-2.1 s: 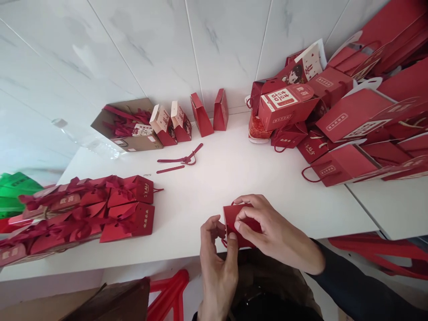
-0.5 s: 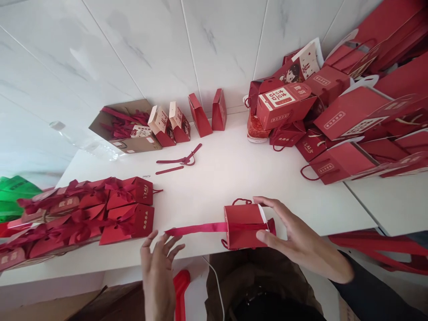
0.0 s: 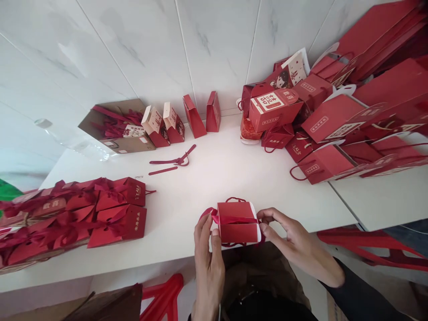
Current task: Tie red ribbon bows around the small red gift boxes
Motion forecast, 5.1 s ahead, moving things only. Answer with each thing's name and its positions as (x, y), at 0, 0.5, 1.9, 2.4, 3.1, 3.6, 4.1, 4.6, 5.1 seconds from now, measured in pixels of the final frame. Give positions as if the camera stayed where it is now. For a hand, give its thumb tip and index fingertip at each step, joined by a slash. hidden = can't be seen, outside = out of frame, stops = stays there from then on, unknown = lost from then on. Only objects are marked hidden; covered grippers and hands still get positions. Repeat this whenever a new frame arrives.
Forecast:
small red gift box: (238, 223) (238, 222) (235, 224) (236, 220) (242, 224) (250, 229) (243, 227) (242, 224) (242, 222)
red satin ribbon: (227, 219) (226, 218) (212, 221) (213, 211) (229, 208) (220, 209) (230, 204) (238, 226) (239, 223)
left hand: (213, 228)/(214, 213) (216, 223)/(217, 211) (198, 216)/(212, 226) (207, 212)/(214, 207) (234, 204)/(241, 220) (250, 212)/(250, 223) (229, 203)/(235, 225) (233, 221)/(240, 214) (220, 222)/(235, 218)
right hand: (260, 221)/(255, 222) (258, 218)/(256, 223) (249, 215)/(249, 222) (246, 212)/(246, 218) (245, 213)/(241, 214) (228, 206)/(216, 195) (240, 201)/(229, 198) (244, 200)/(239, 209) (238, 205)/(236, 213)

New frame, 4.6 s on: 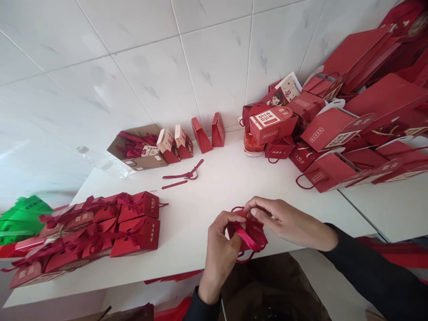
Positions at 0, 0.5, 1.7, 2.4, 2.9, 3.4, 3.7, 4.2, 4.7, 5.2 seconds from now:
red satin ribbon: (245, 234) (247, 230) (246, 228) (243, 224) (246, 227) (244, 229) (246, 229) stops
left hand: (241, 229)/(247, 222) (229, 231)/(242, 225) (232, 233)/(230, 236) (226, 229)/(225, 234) (217, 226)/(215, 231) (241, 237)/(238, 229) (232, 229)/(234, 232) (225, 228)/(227, 237) (225, 229)/(229, 236) (219, 228)/(229, 232)
right hand: (250, 208)/(246, 217) (245, 213)/(244, 221) (264, 215)/(279, 220) (265, 211)/(279, 217) (267, 215)/(274, 222) (262, 212)/(259, 219) (258, 216)/(260, 226) (261, 217)/(265, 228) (266, 213)/(269, 226) (263, 212)/(264, 221)

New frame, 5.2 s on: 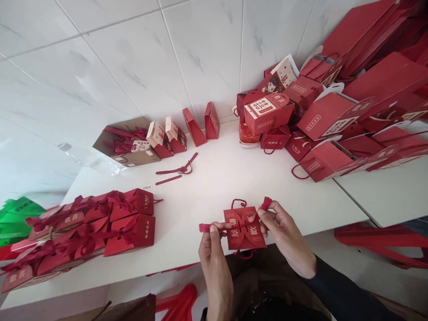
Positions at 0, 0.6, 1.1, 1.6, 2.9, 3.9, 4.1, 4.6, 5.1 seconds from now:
left hand: (213, 223)/(224, 226) (211, 210)/(205, 190) (201, 214)/(184, 202) (235, 231)/(239, 225) (231, 231)/(235, 229) (239, 233)/(235, 218) (239, 232)/(231, 216) (235, 227)/(238, 221) (222, 226)/(226, 226)
right hand: (258, 205)/(259, 214) (252, 207)/(251, 210) (258, 207)/(257, 198) (249, 225)/(245, 227) (258, 219)/(255, 222) (251, 224)/(250, 214) (250, 226)/(246, 214) (253, 220)/(252, 220) (256, 219)/(259, 223)

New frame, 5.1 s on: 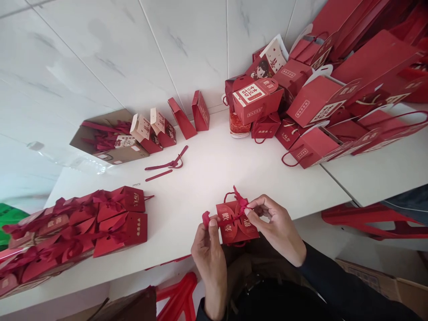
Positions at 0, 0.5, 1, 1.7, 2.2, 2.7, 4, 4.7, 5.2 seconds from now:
red satin ribbon: (237, 215) (235, 215) (234, 216) (234, 218) (229, 207) (231, 212) stops
left hand: (213, 219)/(217, 218) (205, 219)/(212, 218) (200, 220)/(207, 212) (218, 221)/(221, 222) (227, 213)/(237, 212) (231, 219)/(230, 218) (226, 220)/(231, 206) (224, 215)/(230, 206) (229, 211)/(237, 208)
right hand: (246, 209)/(249, 212) (245, 208)/(248, 212) (245, 208)/(249, 212) (249, 207)/(245, 194) (239, 211)/(231, 202) (243, 206)/(238, 204) (250, 213)/(246, 213) (238, 208)/(233, 210) (241, 217)/(231, 217)

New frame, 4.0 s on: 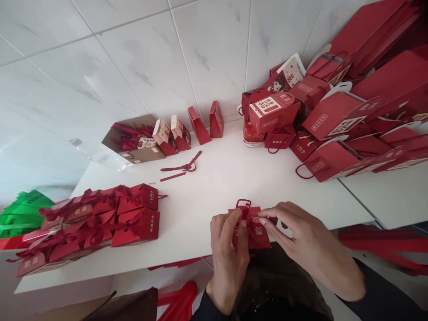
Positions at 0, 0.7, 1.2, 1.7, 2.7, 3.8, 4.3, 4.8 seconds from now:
left hand: (239, 223)/(244, 210) (237, 218)/(243, 210) (242, 215)/(249, 214) (247, 216)/(254, 219) (245, 217)/(246, 218) (239, 225)/(245, 222) (242, 229)/(240, 221) (239, 233)/(239, 241)
right hand: (264, 218)/(259, 218) (252, 213)/(247, 214) (254, 221)/(244, 221) (250, 214)/(237, 209) (252, 219)/(245, 213) (250, 216)/(249, 221) (253, 213)/(250, 216) (258, 211)/(257, 216)

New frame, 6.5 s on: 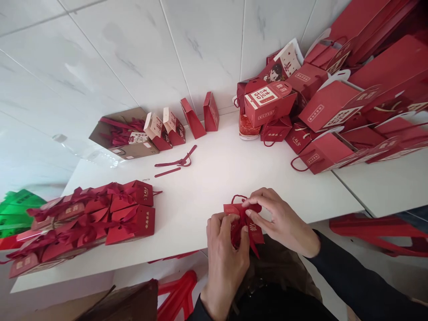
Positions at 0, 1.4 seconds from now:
right hand: (250, 209)/(243, 207) (252, 205)/(252, 209)

